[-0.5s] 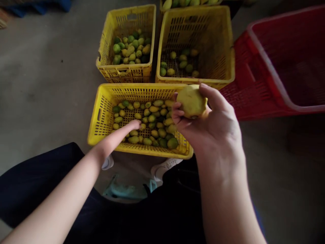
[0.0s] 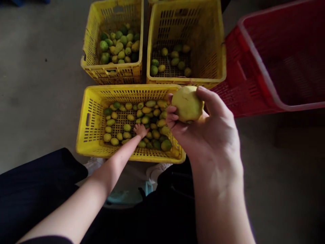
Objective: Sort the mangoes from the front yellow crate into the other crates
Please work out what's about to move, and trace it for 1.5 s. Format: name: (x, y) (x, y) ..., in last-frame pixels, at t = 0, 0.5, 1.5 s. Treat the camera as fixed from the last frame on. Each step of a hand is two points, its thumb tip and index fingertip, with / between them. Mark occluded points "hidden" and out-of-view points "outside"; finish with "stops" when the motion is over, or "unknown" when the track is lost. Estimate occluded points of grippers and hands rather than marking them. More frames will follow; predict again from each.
large pale yellow mango: (187, 104) (175, 106) (129, 136)
small yellow-green mango: hidden (134, 127) (75, 148)
right hand: (195, 87)/(189, 89) (181, 90)/(171, 93) (121, 147)/(131, 126)

